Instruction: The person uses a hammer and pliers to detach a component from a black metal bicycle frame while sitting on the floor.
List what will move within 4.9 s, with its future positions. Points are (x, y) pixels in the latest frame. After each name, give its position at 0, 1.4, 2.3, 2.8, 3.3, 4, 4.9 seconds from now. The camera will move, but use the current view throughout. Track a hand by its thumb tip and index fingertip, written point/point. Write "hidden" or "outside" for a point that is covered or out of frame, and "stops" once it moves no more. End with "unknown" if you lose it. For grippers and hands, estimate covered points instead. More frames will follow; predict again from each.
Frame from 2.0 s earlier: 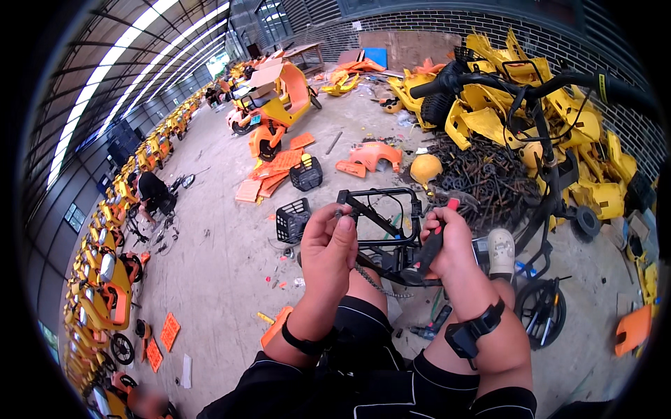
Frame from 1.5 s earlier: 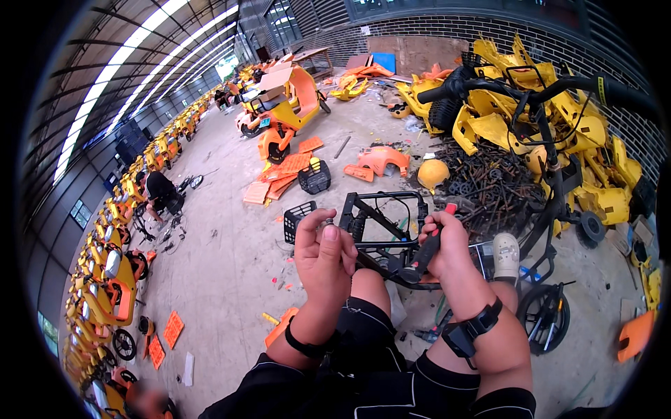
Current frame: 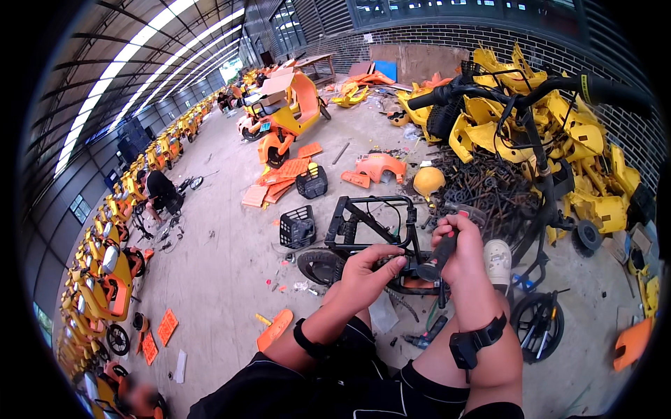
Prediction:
claw hammer with red and black handle: (452, 233) (449, 211) (465, 214) (467, 215) (456, 200) (448, 206) (433, 219)
short metal chain: (396, 295) (386, 257) (384, 248) (385, 258) (396, 250) (391, 243) (380, 259)
left hand: (400, 261)/(399, 253) (405, 223)/(405, 226) (394, 222)/(397, 215) (405, 216)/(404, 215) (405, 218)/(403, 218) (403, 206)/(403, 201) (397, 214)/(399, 217)
right hand: (448, 216)/(447, 219) (447, 192)/(445, 195) (461, 194)/(459, 198) (458, 197)/(457, 202) (444, 202)/(443, 194) (438, 210)/(439, 204) (431, 226)/(429, 223)

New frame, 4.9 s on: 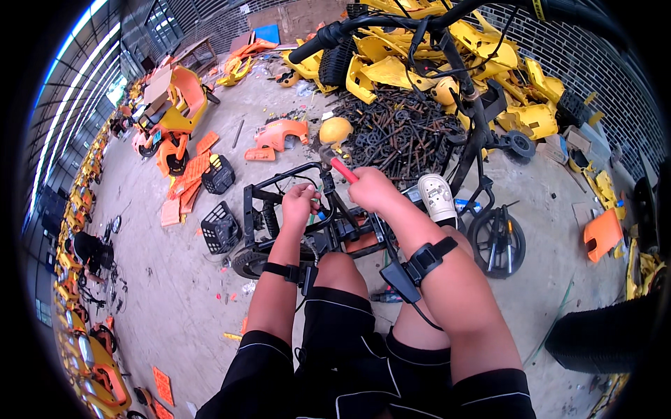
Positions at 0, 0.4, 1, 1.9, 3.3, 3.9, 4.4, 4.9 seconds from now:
claw hammer with red and black handle: (354, 180) (356, 176) (354, 191) (349, 202) (356, 189) (351, 167) (347, 166) (364, 171)
short metal chain: (311, 241) (308, 232) (311, 233) (317, 218) (319, 203) (318, 208) (315, 259) (330, 255)
left hand: (311, 186)/(315, 188) (312, 177)/(315, 184) (317, 182)/(318, 189) (318, 186)/(317, 189) (316, 204)/(310, 196) (317, 204)/(305, 203) (307, 203)/(290, 195) (315, 195)/(299, 188)
right hand: (354, 189)/(351, 186) (355, 186)/(351, 183) (355, 200)/(352, 196) (347, 206)/(352, 204) (334, 188)/(339, 176) (323, 185)/(335, 166) (317, 185)/(329, 169) (330, 182)/(337, 170)

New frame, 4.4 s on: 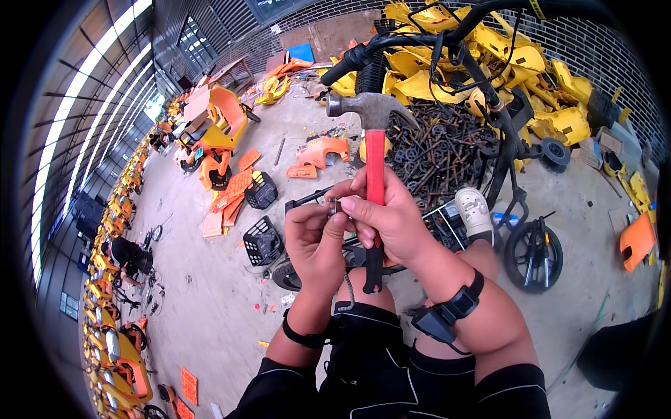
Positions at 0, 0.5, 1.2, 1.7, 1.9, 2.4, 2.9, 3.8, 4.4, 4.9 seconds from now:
claw hammer with red and black handle: (374, 183) (390, 187) (411, 179) (410, 208) (403, 213) (391, 218) (380, 217) (367, 213) (391, 230) (395, 235)
short metal chain: (345, 267) (359, 264) (369, 200) (407, 293) (404, 296) hidden hidden (364, 335) (349, 320) (345, 275)
left hand: (340, 217)/(325, 209) (347, 210)/(332, 203) (370, 198)/(359, 191) (409, 280)/(406, 283) (407, 285)/(405, 288) (405, 304)/(407, 298) (401, 304)/(401, 301) (361, 325)/(358, 320) (343, 290)/(340, 287) (334, 241)/(333, 238)
right hand: (348, 201)/(359, 186) (359, 197)/(365, 187) (381, 184)/(385, 174) (393, 192)/(394, 191) (389, 199)/(389, 198) (376, 208)/(377, 208) (365, 208)/(366, 209) (353, 209)/(353, 210) (370, 225)/(372, 226) (380, 231)/(379, 230)

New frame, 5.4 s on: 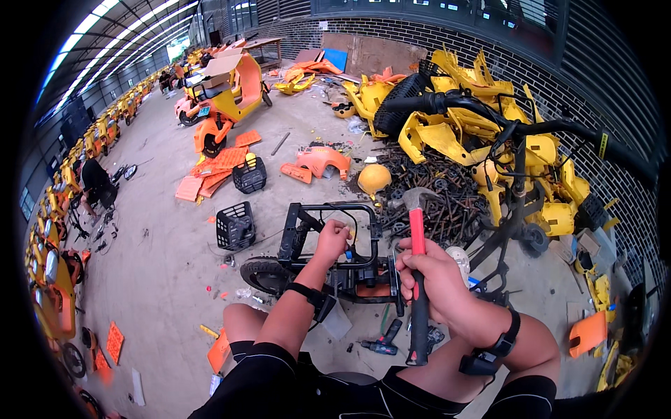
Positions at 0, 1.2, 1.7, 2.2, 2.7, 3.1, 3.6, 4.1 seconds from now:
claw hammer with red and black handle: (418, 262) (349, 239) (344, 225) (365, 244) (367, 249) (353, 249) (343, 249) (353, 247)
right hand: (404, 256)/(399, 245) (333, 237)/(341, 228) (335, 225)/(341, 223) (359, 239)/(354, 246) (356, 249)/(358, 256) (345, 250)/(348, 257) (341, 255)/(347, 248) (361, 261)/(358, 248)

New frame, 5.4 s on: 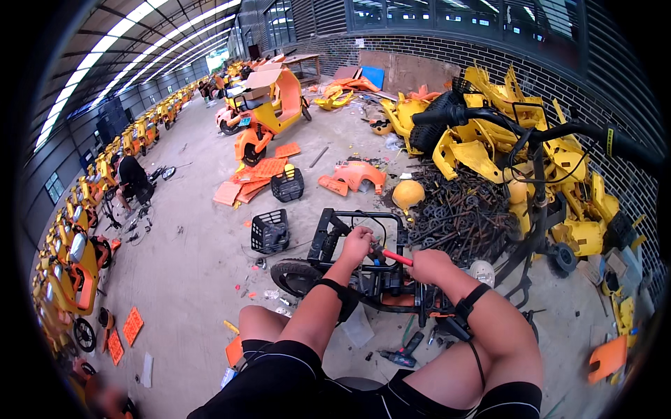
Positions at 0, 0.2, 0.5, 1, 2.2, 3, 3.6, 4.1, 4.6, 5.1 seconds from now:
claw hammer with red and black handle: (410, 262) (412, 262) (412, 266) (405, 264) (424, 252) (440, 242) (440, 247) (439, 245) stops
right hand: (415, 272)/(419, 266) (420, 274)/(426, 267) (420, 276)/(422, 270) (415, 276)/(414, 272) (440, 262)/(438, 260) (447, 255)/(449, 248) (455, 258)/(455, 254) (454, 255)/(455, 252) (452, 255)/(451, 251) (448, 252)/(447, 247)

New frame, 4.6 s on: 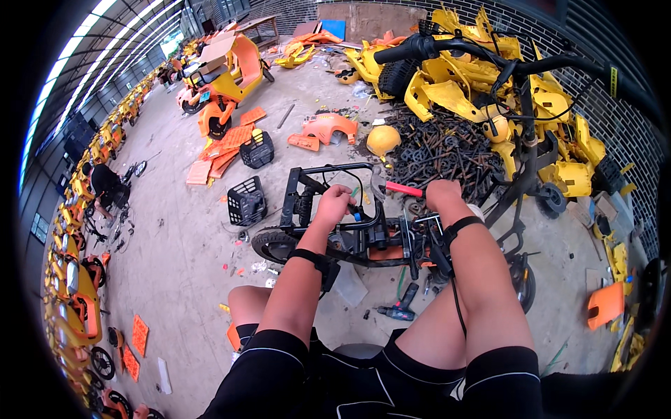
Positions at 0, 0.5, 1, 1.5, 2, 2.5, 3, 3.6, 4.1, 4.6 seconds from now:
claw hammer with red and black handle: (418, 193) (417, 188) (414, 185) (412, 184) (405, 186) (412, 184) (413, 185) (420, 186) (413, 184) (413, 184)
right hand: (436, 202)/(434, 197) (430, 199)/(429, 193) (425, 190)/(423, 187) (421, 188)/(420, 184) (419, 193)/(418, 188) (422, 189)/(422, 183) (422, 190)/(419, 187) (428, 191)/(426, 186) (424, 190)/(421, 186) (424, 191)/(421, 186)

